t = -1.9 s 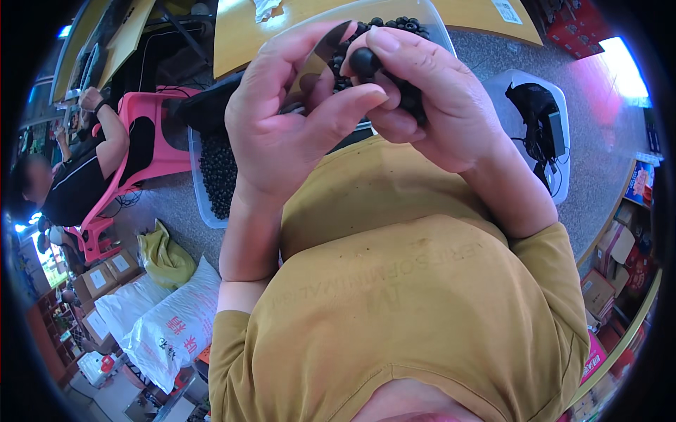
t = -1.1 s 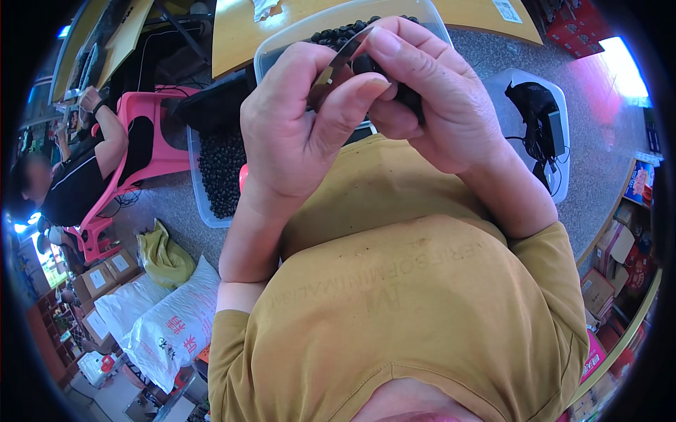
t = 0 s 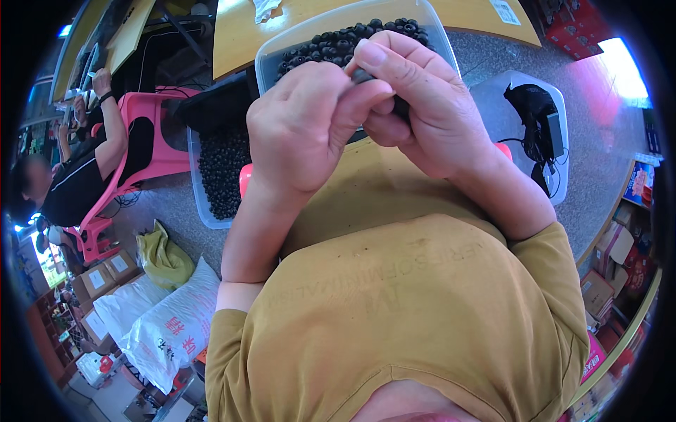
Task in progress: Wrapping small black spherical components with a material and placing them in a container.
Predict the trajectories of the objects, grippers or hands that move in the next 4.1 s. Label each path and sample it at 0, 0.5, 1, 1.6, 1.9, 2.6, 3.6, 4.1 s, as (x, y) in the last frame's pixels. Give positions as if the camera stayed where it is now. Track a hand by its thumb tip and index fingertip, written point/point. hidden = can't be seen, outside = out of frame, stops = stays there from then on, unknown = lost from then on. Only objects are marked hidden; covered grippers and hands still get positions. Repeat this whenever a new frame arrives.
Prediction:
small metal knife: (349, 77) (353, 72) (344, 57) (333, 41) (349, 69) (357, 77) (330, 67) (301, 46)
left hand: (389, 90)/(347, 99) (388, 83)/(348, 91) (375, 86)/(342, 101) (339, 54)/(341, 73) (388, 96)/(343, 89) (390, 90)/(340, 96) (326, 71)/(306, 93) (315, 54)/(302, 65)

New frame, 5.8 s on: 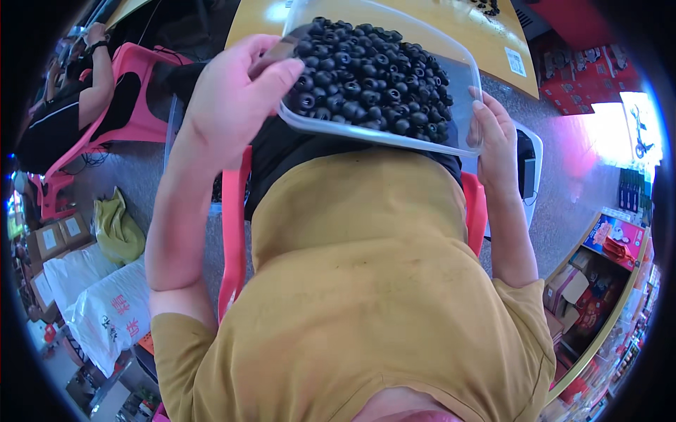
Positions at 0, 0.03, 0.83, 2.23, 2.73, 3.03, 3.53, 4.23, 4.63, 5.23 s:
small metal knife: (275, 55) (273, 50) (263, 96) (398, 122) (405, 145) (393, 131) (390, 87) (387, 130) (404, 143) (405, 154)
small black beads: hidden hidden hidden (414, 117) (407, 129) (406, 130) (418, 99) (418, 134) (415, 140) (419, 152)
left hand: (289, 66)/(289, 61) (287, 66)/(287, 60) (274, 99)/(271, 90) (421, 140)/(388, 129) (412, 150)/(373, 149) (414, 146)/(370, 143) (388, 101)/(349, 114) (417, 155)/(373, 136) (410, 159)/(370, 151) (410, 172)/(363, 165)
right hand: (477, 99)/(468, 87) (477, 99)/(468, 87) (353, 113)/(345, 97) (440, 98)/(416, 111) (421, 95)/(405, 116) (425, 99)/(405, 120) (432, 77)/(420, 94) (434, 99)/(407, 124) (428, 106)/(410, 134) (430, 117)/(414, 140)

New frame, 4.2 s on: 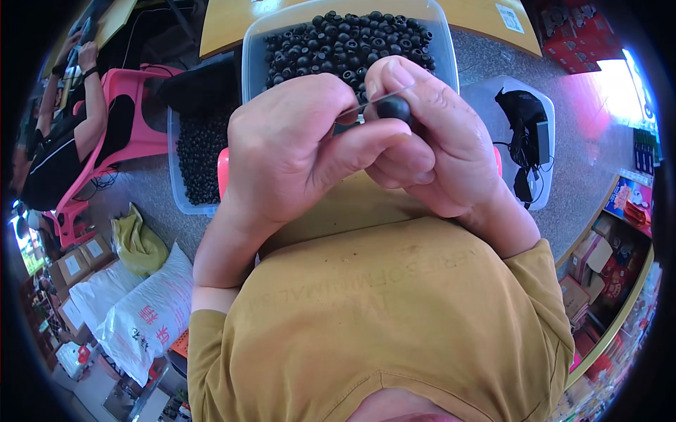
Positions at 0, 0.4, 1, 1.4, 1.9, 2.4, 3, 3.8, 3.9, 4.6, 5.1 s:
small metal knife: (357, 110) (381, 121) (384, 134) (375, 128) (380, 141) (381, 147) (378, 142) (271, 48) (271, 50) (331, 84) (367, 132)
small black beads: (393, 109) (391, 116) (395, 129) (393, 133) (388, 128) (392, 133) (392, 126) hidden hidden hidden hidden
small black beads: hidden hidden hidden hidden hidden hidden hidden hidden hidden (371, 75) (372, 100)
left hand: (397, 132)/(341, 119) (393, 138)/(343, 136) (395, 152)/(335, 153) (397, 151)/(342, 145) (399, 156)/(344, 152) (409, 165)/(351, 152) (407, 162)/(339, 147) (288, 50)/(266, 65) (290, 52)/(268, 67) (362, 102)/(327, 102) (393, 133)/(349, 118)
right hand: (405, 65)/(378, 99) (399, 74)/(384, 110) (403, 85)/(388, 117) (401, 87)/(387, 115) (396, 78)/(384, 110) (408, 88)/(386, 118) (406, 79)/(377, 117) (354, 32)/(349, 20) (354, 37)/(351, 25) (394, 48)/(344, 52) (395, 72)/(336, 70)

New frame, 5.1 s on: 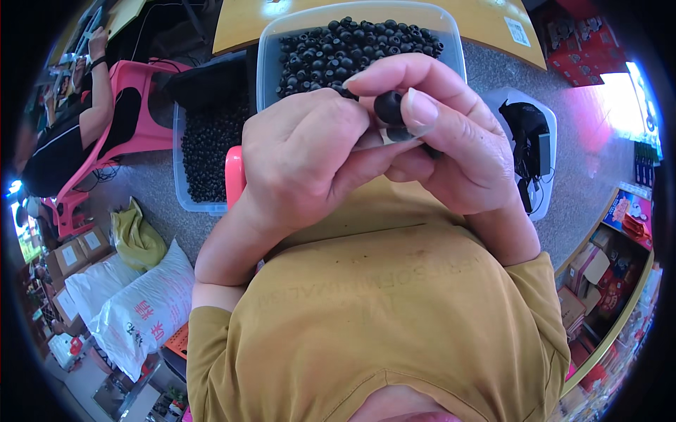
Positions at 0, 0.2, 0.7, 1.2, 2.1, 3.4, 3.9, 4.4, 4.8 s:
small metal knife: (382, 137) (377, 127) (367, 117) (394, 132) (385, 140) (305, 69) (342, 94) (359, 121) (372, 130)
small black beads: hidden hidden hidden hidden hidden hidden (388, 74) (379, 105) (375, 110)
left hand: (406, 140)/(367, 124) (409, 147)/(363, 131) (411, 142)/(360, 123) (404, 140)/(361, 138) (399, 144)/(341, 152) (324, 73)/(288, 89) (364, 107)/(313, 116) (397, 143)/(345, 123) (401, 140)/(347, 132)
right hand: (414, 83)/(358, 77) (422, 73)/(375, 75) (418, 73)/(385, 98) (420, 73)/(391, 101) (409, 73)/(385, 111) (362, 89)/(364, 75) (402, 51)/(372, 64) (402, 72)/(361, 89) (394, 68)/(366, 105)

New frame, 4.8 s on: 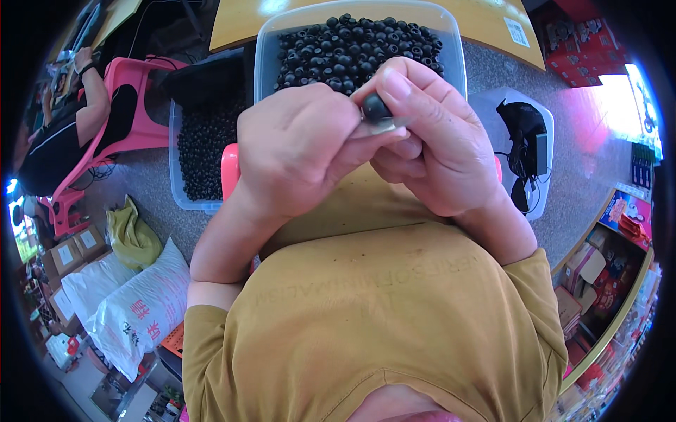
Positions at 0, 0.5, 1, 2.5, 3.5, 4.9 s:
small metal knife: (372, 128) (366, 115) (364, 114) (303, 56) (335, 85) (372, 131)
small black beads: hidden hidden hidden (351, 66) (384, 103) (379, 114)
left hand: (402, 139)/(347, 130) (401, 134)/(339, 132) (396, 124)/(340, 130) (324, 63)/(296, 77) (364, 96)/(348, 103) (400, 133)/(341, 131)
right hand: (397, 66)/(367, 102) (402, 70)/(372, 101) (397, 69)/(371, 102) (361, 68)/(351, 62) (400, 64)/(363, 74) (397, 69)/(391, 105)

